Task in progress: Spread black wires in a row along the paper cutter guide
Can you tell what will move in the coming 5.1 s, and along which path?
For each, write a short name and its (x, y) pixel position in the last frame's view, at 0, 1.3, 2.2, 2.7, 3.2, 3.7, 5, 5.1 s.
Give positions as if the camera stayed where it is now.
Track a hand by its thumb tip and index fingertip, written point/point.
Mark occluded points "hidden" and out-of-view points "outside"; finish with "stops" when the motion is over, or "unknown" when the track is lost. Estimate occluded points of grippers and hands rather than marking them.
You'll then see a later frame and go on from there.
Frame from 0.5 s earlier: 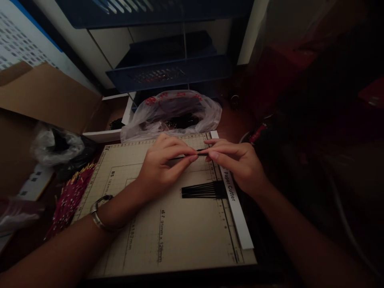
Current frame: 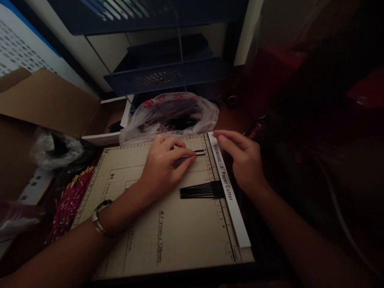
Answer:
thin black wire with thick tip: hidden hidden hidden hidden (210, 183) (196, 169) (194, 160) (194, 160)
left hand: (193, 155)/(194, 155) (190, 154)/(189, 155) (205, 172)/(207, 175) (207, 180)/(210, 183) (207, 181)/(210, 184) (195, 167)/(194, 170) (192, 161)/(192, 163) (193, 162)/(192, 163)
right hand: (218, 137)/(211, 134) (216, 136)/(213, 132) (217, 136)/(213, 133) (215, 137)/(212, 134) (214, 137)/(212, 134) (211, 144)/(212, 136) (199, 161)/(198, 158) (199, 160)/(198, 159)

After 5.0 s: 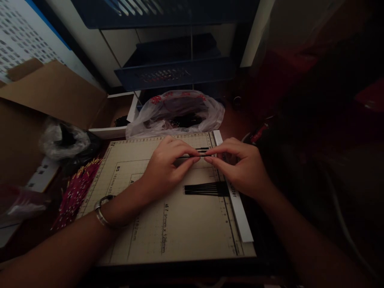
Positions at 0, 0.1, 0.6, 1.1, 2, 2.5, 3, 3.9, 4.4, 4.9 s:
left hand: (198, 157)/(198, 159) (199, 158)/(198, 158) (202, 160)/(203, 162) (204, 163)/(203, 164) (203, 159)/(205, 159) (203, 159)/(205, 159) (202, 157)/(204, 157) (205, 160)/(211, 158) (203, 160)/(211, 159) (202, 157)/(205, 156)
right hand: (205, 157)/(204, 155) (205, 156)/(204, 156) (204, 159)/(204, 159) (205, 160)/(207, 161) (213, 153)/(214, 124) (212, 154)/(213, 124) (221, 141)/(225, 125) (215, 158)/(212, 160) (215, 159)/(211, 162) (203, 160)/(207, 156)

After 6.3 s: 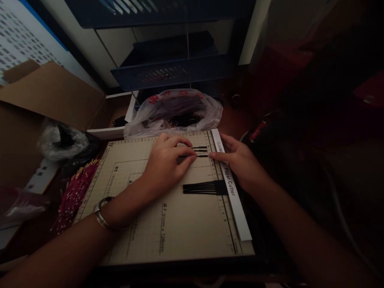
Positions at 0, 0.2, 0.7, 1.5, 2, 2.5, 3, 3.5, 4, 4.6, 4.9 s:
thin black wire with thick tip: hidden hidden hidden hidden hidden hidden hidden hidden (211, 180) (199, 173) (199, 166)
left hand: (194, 154)/(194, 157) (194, 154)/(194, 157) (194, 154)/(194, 157) (196, 153)/(197, 156) (197, 153)/(198, 156) (193, 149)/(196, 148) (194, 158)/(197, 150) (195, 159)/(197, 150) (209, 177)/(208, 179) (197, 170)/(195, 173) (196, 164)/(194, 166)
right hand: (208, 152)/(209, 133) (207, 153)/(210, 133) (207, 154)/(210, 132) (207, 153)/(210, 132) (209, 151)/(209, 132) (206, 144)/(210, 132) (204, 145)/(211, 132) (206, 144)/(211, 133) (210, 138)/(209, 133) (211, 138)/(212, 130) (208, 150)/(209, 148)

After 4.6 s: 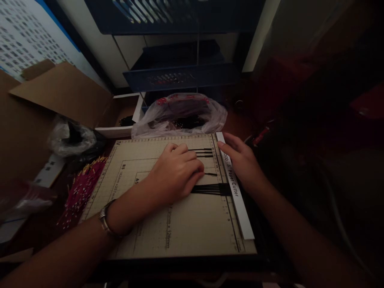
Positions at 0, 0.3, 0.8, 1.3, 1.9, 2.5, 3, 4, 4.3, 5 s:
thin black wire with thick tip: (205, 174) (204, 167) (205, 168) (206, 157) stops
left hand: (203, 171)/(200, 174) (201, 165)/(199, 166) (203, 167)/(201, 167) (204, 160)/(205, 158) (206, 161)/(208, 159) (206, 161)/(209, 161) (206, 160)/(206, 159) stops
right hand: (216, 141)/(217, 133) (213, 152)/(214, 150) (210, 167)/(210, 171) (210, 159)/(208, 154) (217, 158)/(208, 159) (216, 159)/(208, 160) (215, 158)/(209, 160) (214, 158)/(212, 163) (214, 159)/(211, 162) (222, 143)/(219, 145)

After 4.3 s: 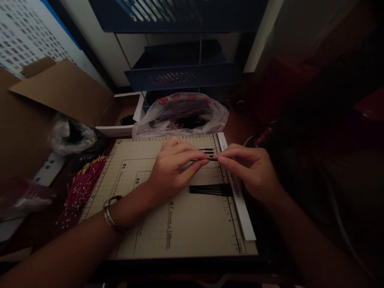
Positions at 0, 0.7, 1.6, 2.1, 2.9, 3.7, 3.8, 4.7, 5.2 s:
thin black wire with thick tip: hidden hidden hidden (216, 183) (209, 181) (209, 173) (209, 174) (207, 158) (207, 159)
left hand: (207, 160)/(208, 160) (207, 159)/(206, 159) (206, 159)/(205, 161) (215, 181)/(214, 184) (208, 178)/(204, 181) (205, 172)/(205, 173) (205, 172)/(205, 173) (205, 158)/(203, 159) (208, 161)/(203, 162)
right hand: (216, 159)/(213, 162) (224, 144)/(221, 145) (225, 144)/(222, 145) (223, 144)/(222, 145) (222, 146)/(220, 147) (215, 173)/(215, 173) (215, 173)/(214, 175) (216, 155)/(211, 159) (215, 158)/(211, 163)

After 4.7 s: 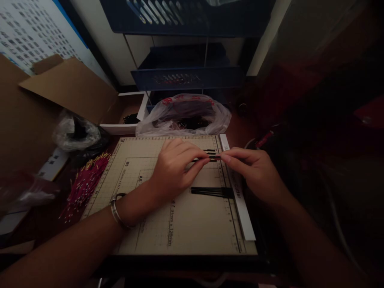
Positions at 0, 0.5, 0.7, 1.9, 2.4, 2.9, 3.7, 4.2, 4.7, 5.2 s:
left hand: (208, 159)/(206, 159) (210, 161)/(206, 163) (211, 161)/(208, 162) (211, 162)/(208, 164) (211, 162)/(210, 163) (211, 162)/(209, 163) (211, 165)/(211, 165) (212, 165)/(209, 165) (206, 164)/(205, 163) (207, 163)/(204, 165)
right hand: (219, 156)/(213, 160) (218, 158)/(213, 163) (218, 159)/(213, 164) (218, 160)/(215, 166) (219, 160)/(213, 164) (218, 161)/(214, 166) (226, 151)/(221, 155) (226, 150)/(222, 152) (220, 158)/(222, 135) (220, 161)/(221, 136)

